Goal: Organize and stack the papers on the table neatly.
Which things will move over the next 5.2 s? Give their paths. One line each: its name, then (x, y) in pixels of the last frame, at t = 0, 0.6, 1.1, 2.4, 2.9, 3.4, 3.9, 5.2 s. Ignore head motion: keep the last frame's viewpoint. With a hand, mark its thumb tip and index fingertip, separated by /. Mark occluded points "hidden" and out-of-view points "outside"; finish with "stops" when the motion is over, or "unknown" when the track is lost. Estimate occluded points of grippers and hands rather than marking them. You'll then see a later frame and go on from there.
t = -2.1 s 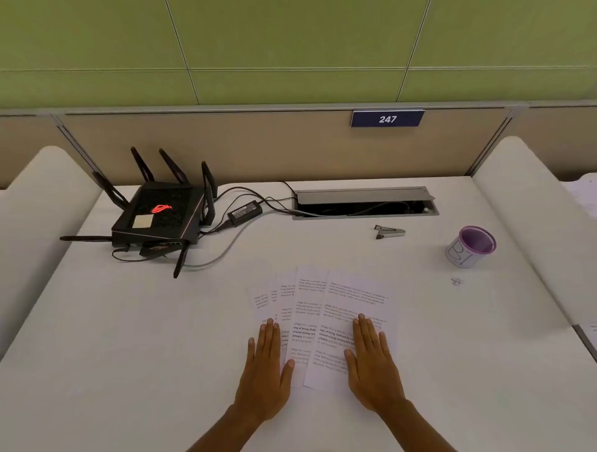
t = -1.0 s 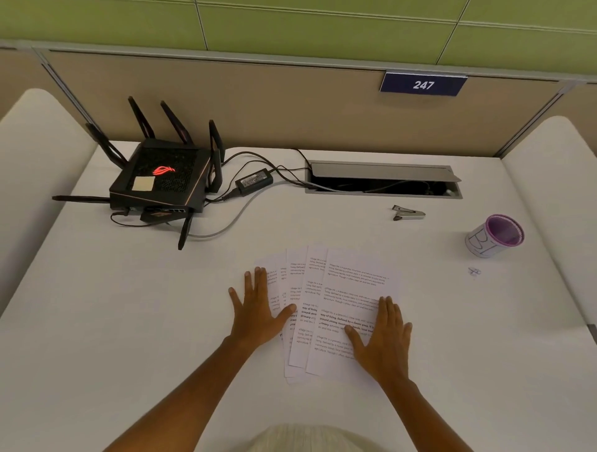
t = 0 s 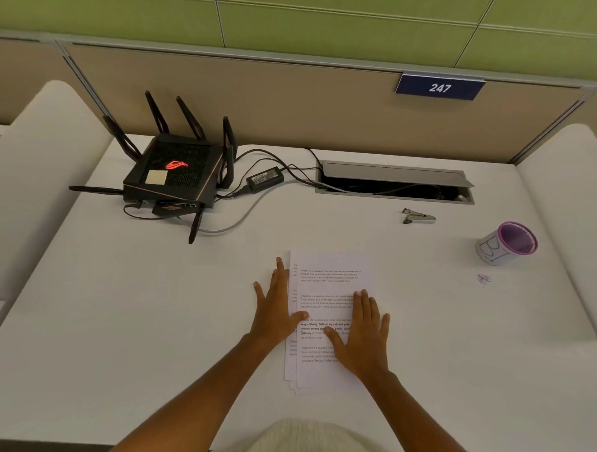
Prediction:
stack of printed papers: (328, 319) (329, 323) (332, 318) (336, 273) (307, 281) (303, 283) (330, 308) (334, 313)
left hand: (313, 307)/(283, 260) (315, 314)/(284, 270) (305, 306)/(274, 268) (308, 282)/(293, 260) (285, 286)/(281, 282) (294, 304)/(286, 288) (257, 294)/(255, 280) (284, 300)/(279, 295)
right hand: (326, 327)/(358, 295) (324, 332)/(354, 298) (360, 313)/(365, 299) (362, 287)/(368, 273) (359, 298)/(359, 292) (348, 312)/(349, 299) (382, 308)/(379, 300) (386, 294)/(383, 291)

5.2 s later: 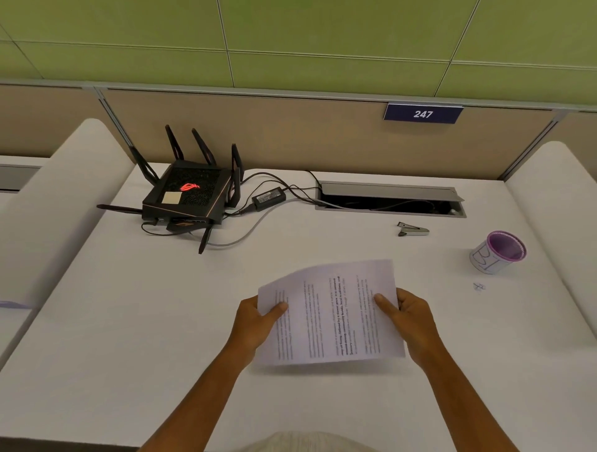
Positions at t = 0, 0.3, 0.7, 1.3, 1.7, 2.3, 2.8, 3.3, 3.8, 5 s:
stack of printed papers: (331, 314) (313, 306) (325, 313) (333, 285) (335, 289) (324, 290) (310, 292) (330, 319) (327, 294) (336, 329)
left hand: (285, 301)/(280, 298) (275, 308)/(269, 302) (287, 325)/(282, 316) (304, 285)/(303, 274) (306, 293)/(304, 282) (301, 291)/(299, 284) (294, 303)/(289, 291) (267, 311)/(270, 306) (279, 299)/(276, 294) (290, 320)/(291, 303)
right hand: (378, 295)/(377, 293) (391, 297)/(373, 297) (355, 311)/(357, 299) (366, 288)/(361, 278) (365, 295)/(361, 285) (363, 301)/(360, 291) (355, 320)/(354, 307) (375, 313)/(374, 307) (374, 301)/(375, 294) (349, 281)/(346, 279)

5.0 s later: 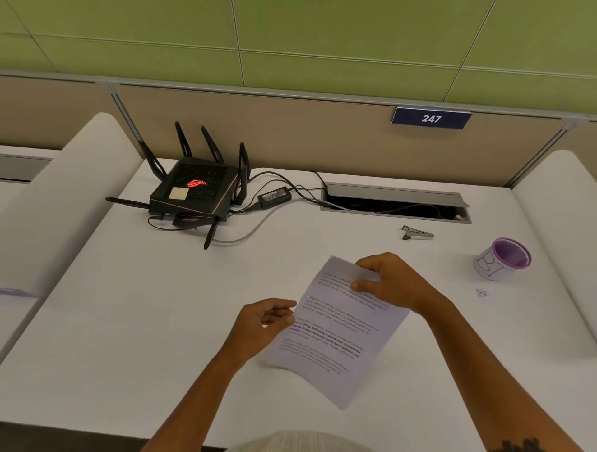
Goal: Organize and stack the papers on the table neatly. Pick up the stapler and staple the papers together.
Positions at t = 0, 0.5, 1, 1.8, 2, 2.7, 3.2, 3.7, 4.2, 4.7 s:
stack of printed papers: (338, 328) (329, 338) (318, 333) (310, 328) (309, 329) (306, 343) (301, 353) (297, 357) (294, 356) (292, 356)
small metal stapler: (417, 234) (417, 234) (417, 234) (411, 233) (410, 234) (343, 264) (322, 277) (312, 287) stops
left hand: (292, 318)/(294, 302) (306, 287)/(311, 285) (304, 282)/(310, 283) (300, 280)/(306, 281) (299, 280)/(305, 281) (300, 286)/(305, 286) (297, 293)/(302, 293) stops
right hand: (352, 281)/(349, 279) (336, 292)/(334, 289) (357, 264)/(360, 253) (404, 241)/(408, 228) (405, 239)/(407, 228) (335, 275)/(333, 260) (315, 287)/(310, 272) (308, 297)/(303, 281) (307, 295)/(302, 282) (306, 291)/(303, 285)

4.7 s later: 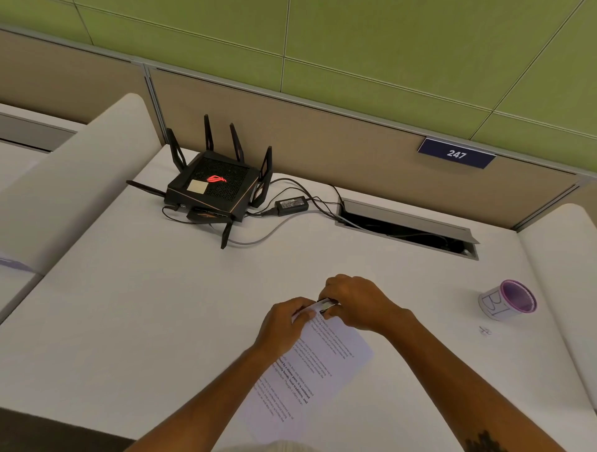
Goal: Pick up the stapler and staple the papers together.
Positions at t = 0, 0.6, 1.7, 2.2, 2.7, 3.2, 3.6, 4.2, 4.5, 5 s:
stack of printed papers: (300, 372) (304, 369) (302, 357) (317, 337) (338, 352) (343, 343) (347, 342) (337, 336) (336, 329) (330, 314)
small metal stapler: (327, 305) (328, 308) (356, 293) (350, 303) (358, 316) (399, 318) (403, 317) (402, 327) (413, 333) (401, 327)
left hand: (313, 308)/(314, 306) (321, 308)/(323, 301) (306, 295)/(308, 287) (320, 281)/(322, 271) (340, 295)/(340, 279) (345, 314)/(325, 276) (358, 317)/(335, 275) (327, 303)/(332, 286) (318, 298)/(327, 285) (309, 285)/(308, 270)
right hand: (323, 307)/(320, 300) (327, 310)/(323, 307) (344, 305)/(347, 286) (325, 305)/(332, 294) (338, 312)/(334, 312) (362, 305)/(356, 303) (366, 302)/(358, 299) (364, 307)/(353, 299) (377, 313)/(388, 303) (367, 317)/(369, 316)

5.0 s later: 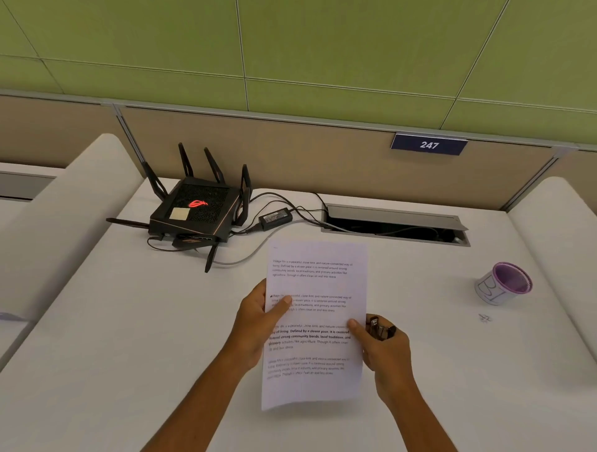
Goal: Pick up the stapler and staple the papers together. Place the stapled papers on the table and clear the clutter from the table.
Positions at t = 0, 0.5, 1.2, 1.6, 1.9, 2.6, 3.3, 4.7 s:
stack of printed papers: (314, 324) (313, 295) (304, 272) stops
small metal stapler: (380, 329) (363, 295) (344, 268) (345, 269) (352, 265) (405, 257) (408, 255) (411, 256)
left hand: (289, 298)/(287, 283) (278, 293)/(278, 280) (276, 271)/(276, 263) (275, 272)/(270, 256) (278, 275)/(268, 256) (295, 303)/(287, 278) (319, 296)/(302, 274) (403, 352)/(381, 311)
right hand: (351, 322)/(355, 320) (343, 293)/(347, 292) (328, 271)/(336, 272) (328, 272)/(338, 269) (343, 267)/(348, 260) (405, 267)/(402, 257) (408, 266)/(412, 244) (482, 349)/(505, 330)

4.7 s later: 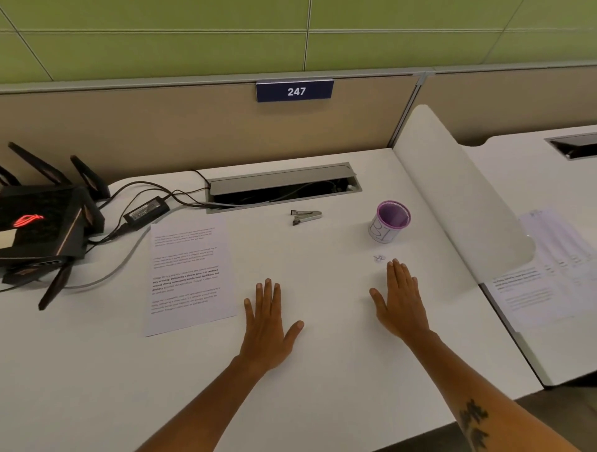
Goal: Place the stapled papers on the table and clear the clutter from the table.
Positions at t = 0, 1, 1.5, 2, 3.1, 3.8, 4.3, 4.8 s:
small pile of loose staples: (379, 258) (379, 258) (379, 258) (374, 261) (385, 259) (398, 212) (391, 222) (391, 222)
right hand: (375, 290)/(393, 266) (378, 269)/(379, 246) (379, 274)/(391, 251) (374, 268)/(371, 252) (386, 258)/(385, 253) (402, 208)/(401, 204) (405, 207)/(400, 206) (407, 215)/(403, 212)

